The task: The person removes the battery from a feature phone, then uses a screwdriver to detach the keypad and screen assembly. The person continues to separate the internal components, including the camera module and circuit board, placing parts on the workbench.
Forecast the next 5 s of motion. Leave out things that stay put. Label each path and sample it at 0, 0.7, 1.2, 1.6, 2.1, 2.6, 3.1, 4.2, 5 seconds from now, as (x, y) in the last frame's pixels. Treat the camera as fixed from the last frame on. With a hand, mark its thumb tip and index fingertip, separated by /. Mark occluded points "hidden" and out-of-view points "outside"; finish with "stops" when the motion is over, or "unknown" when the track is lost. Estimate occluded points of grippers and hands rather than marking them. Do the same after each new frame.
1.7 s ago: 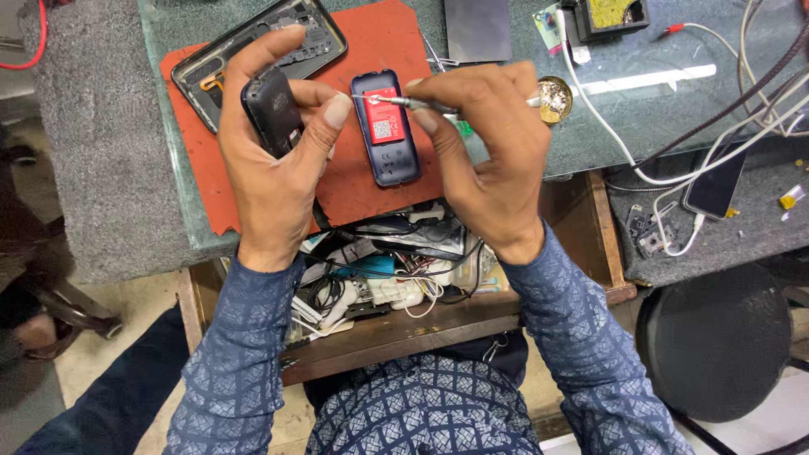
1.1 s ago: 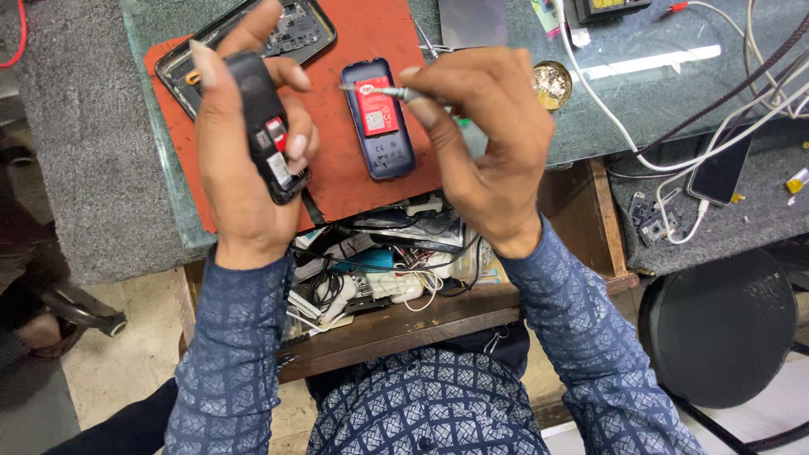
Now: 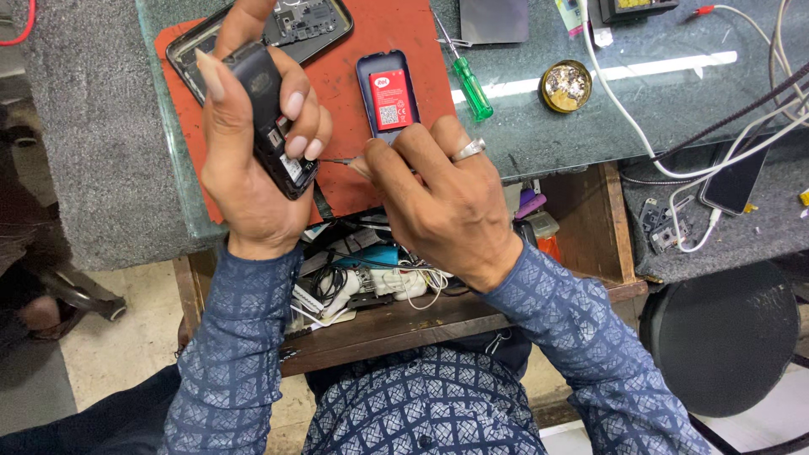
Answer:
black feature phone body: (272, 121) (269, 122) (268, 123) (261, 125) (255, 123) (255, 119) (250, 119) (356, 145) (275, 129)
silver precision screwdriver: (373, 163) (371, 164) (372, 167) (368, 165) (369, 162) (371, 155) (381, 133) (469, 46) (453, 48)
red and white SIM card: hidden hidden hidden hidden hidden hidden (260, 117) hidden (288, 136)
left hand: (202, 87)/(265, 32) (201, 81)/(265, 29) (200, 77)/(265, 25) (190, 80)/(254, 23) (173, 72)/(249, 12) (169, 77)/(246, 19) (162, 59)/(245, 6) (402, 150)/(400, 87) (165, 73)/(289, 26)
right hand: (368, 166)/(374, 150) (353, 169)/(378, 165) (354, 182)/(357, 155) (352, 179)/(352, 143) (396, 181)/(362, 159) (383, 166)/(355, 143) (391, 140)/(377, 123) (474, 58)/(478, 47) (456, 62)/(446, 43)

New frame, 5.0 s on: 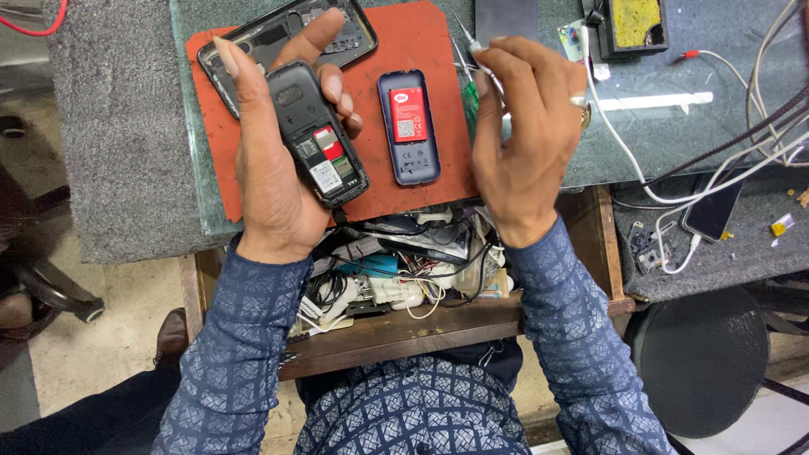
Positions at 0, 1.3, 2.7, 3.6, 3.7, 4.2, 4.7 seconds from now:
black feature phone body: (316, 134) (457, 117) (460, 111) (461, 114) (463, 113) (469, 118) (447, 127)
red and white SIM card: (327, 142) (447, 122) (453, 117) (455, 119) (454, 116) (453, 132) (433, 133)
left hand: (226, 74)/(336, 38) (435, 158)/(447, 118) (442, 148)/(448, 106) (446, 149)/(450, 106) (444, 153)/(446, 108) (445, 165)/(457, 119) (424, 147)/(434, 138)
right hand: (489, 83)/(482, 65) (458, 110)/(491, 52) (456, 142)/(507, 33) (453, 139)/(509, 48) (465, 143)/(508, 58) (474, 113)/(505, 78) (455, 126)/(488, 89)

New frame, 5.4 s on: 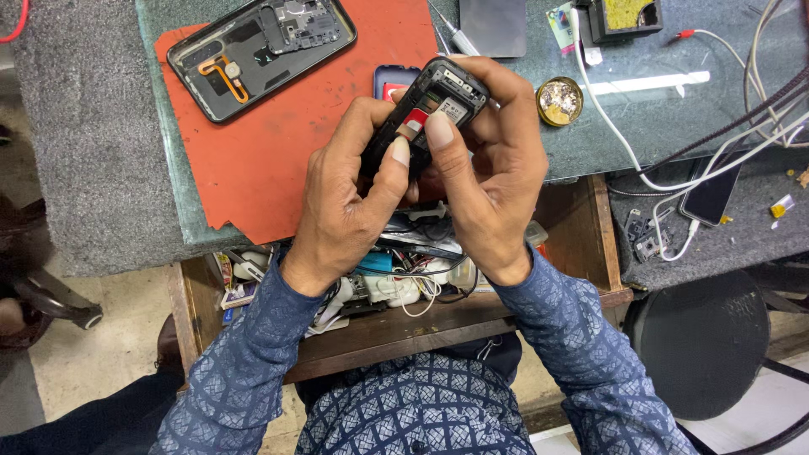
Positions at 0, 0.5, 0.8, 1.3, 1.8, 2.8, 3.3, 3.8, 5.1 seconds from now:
black feature phone body: (426, 120) (428, 130) (424, 130) (404, 125) (406, 127) (344, 86) (357, 93) (322, 76) (254, 56)
blue back cover with red battery: (393, 90) (393, 90) (393, 90) (393, 90) (393, 90) (393, 90) (393, 90) (393, 90) (363, 10)
red and white SIM card: (413, 124) (418, 130) (422, 123) (412, 115) (420, 121) (416, 109) (408, 123) (409, 141) (388, 48)
left hand: (405, 140)/(409, 131) (416, 145)/(413, 135) (419, 138)/(411, 148) (407, 136)/(403, 121) (410, 136)/(401, 123) (391, 131)/(343, 95) (402, 129)/(352, 100) (350, 96)/(328, 80) (160, 51)/(266, 12)
right hand: (437, 123)/(459, 66) (434, 123)/(465, 82) (444, 114)/(459, 73) (418, 125)/(436, 104) (417, 124)/(438, 119) (436, 108)/(466, 90) (425, 123)/(475, 75) (418, 132)/(423, 122) (416, 88)/(403, 68)

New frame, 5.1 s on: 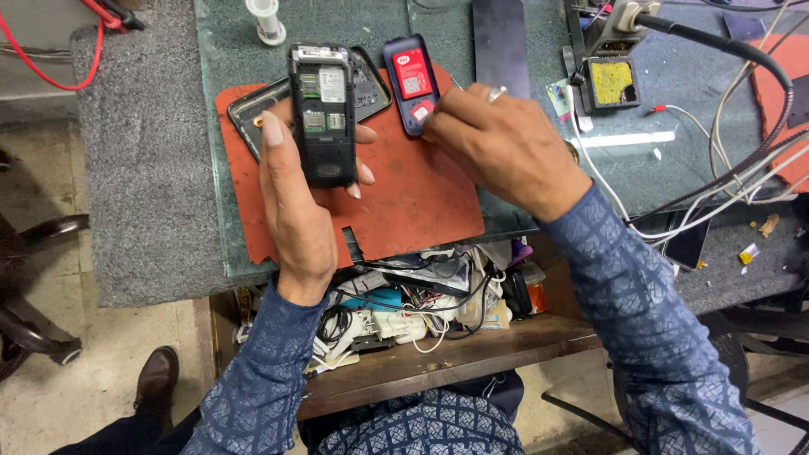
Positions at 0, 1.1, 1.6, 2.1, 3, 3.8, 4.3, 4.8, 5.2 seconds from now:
black feature phone body: (324, 116) (381, 134) (372, 143) (378, 151) (385, 155) (417, 178) (420, 177) (431, 192) (361, 147)
blue back cover with red battery: (412, 85) (407, 58) stops
red and white SIM card: (422, 111) (389, 38) stops
dark blue phone front cover with keypad: hidden (381, 134) (370, 144) (375, 152) (381, 156) (416, 178) (417, 178) (429, 193) (363, 143)
left hand: (258, 112)/(333, 82) (375, 150)/(321, 73) (393, 153)/(342, 75) (411, 161)/(368, 62) (404, 181)/(372, 93) (438, 217)/(437, 141) (408, 220)/(420, 126) (407, 208)/(449, 146) (407, 185)/(317, 75)
right hand: (439, 142)/(430, 126) (410, 201)/(434, 116) (409, 205)/(412, 157) (420, 214)/(411, 176) (417, 215)/(417, 190) (433, 184)/(442, 177) (450, 200)/(451, 164) (457, 208)/(448, 176) (433, 226)/(432, 180)

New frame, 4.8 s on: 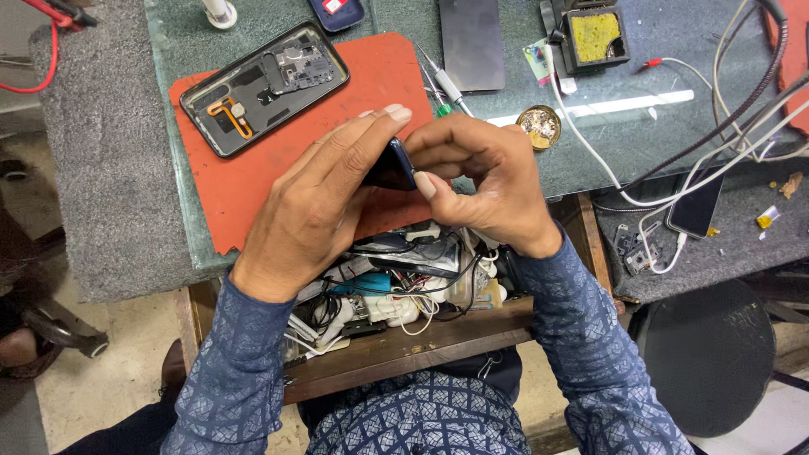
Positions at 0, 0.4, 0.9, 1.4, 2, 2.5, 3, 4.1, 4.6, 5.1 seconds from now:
black feature phone body: (392, 166) (306, 121) (334, 130) (338, 132) (335, 131) (348, 119) (394, 128) (410, 127) (405, 131) (381, 162)
dark blue phone front cover with keypad: (389, 167) (307, 117) (337, 128) (340, 131) (338, 129) (348, 119) (399, 128) (415, 127) (411, 131) (388, 162)
left hand: (372, 184)/(395, 113) (353, 157)/(253, 49) (367, 163)/(300, 60) (370, 165)/(306, 64) (359, 161)/(305, 63) (350, 143)/(310, 63) (372, 173)/(378, 109) (381, 193)/(392, 133) (381, 185)/(392, 135) (368, 169)/(362, 176)
right hand: (421, 180)/(413, 148) (396, 200)/(387, 152) (384, 191)/(384, 161) (380, 190)/(390, 164) (382, 189)/(382, 155) (368, 199)/(380, 98) (379, 206)/(426, 62) (384, 197)/(435, 62) (376, 190)/(433, 68) (367, 225)/(397, 96)

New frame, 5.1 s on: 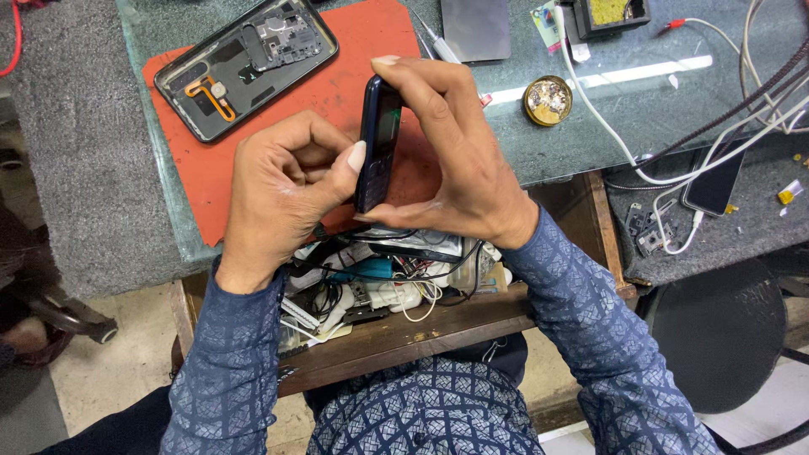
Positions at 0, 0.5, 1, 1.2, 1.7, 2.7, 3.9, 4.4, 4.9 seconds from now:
black feature phone body: (373, 144) (361, 167) (361, 157) (358, 153) (339, 131) (337, 96) (374, 106) (373, 112) (365, 105)
dark blue phone front cover with keypad: (379, 144) (369, 167) (377, 157) (383, 153) (429, 114) (391, 56) stops
left hand: (359, 153)/(354, 160) (341, 132)/(340, 181) (359, 155)/(359, 87) (351, 152)/(354, 85) (304, 119)/(340, 73) (305, 108)/(326, 71) (346, 123)/(360, 117) (353, 139)/(356, 125) (339, 143)/(357, 126)
right hand: (360, 213)/(385, 69) (366, 233)/(360, 99) (373, 242)/(375, 82) (379, 235)/(378, 76) (440, 193)/(416, 45) (395, 138)/(404, 79) (388, 157)/(383, 129) (391, 158)/(381, 128) (402, 146)/(386, 106)

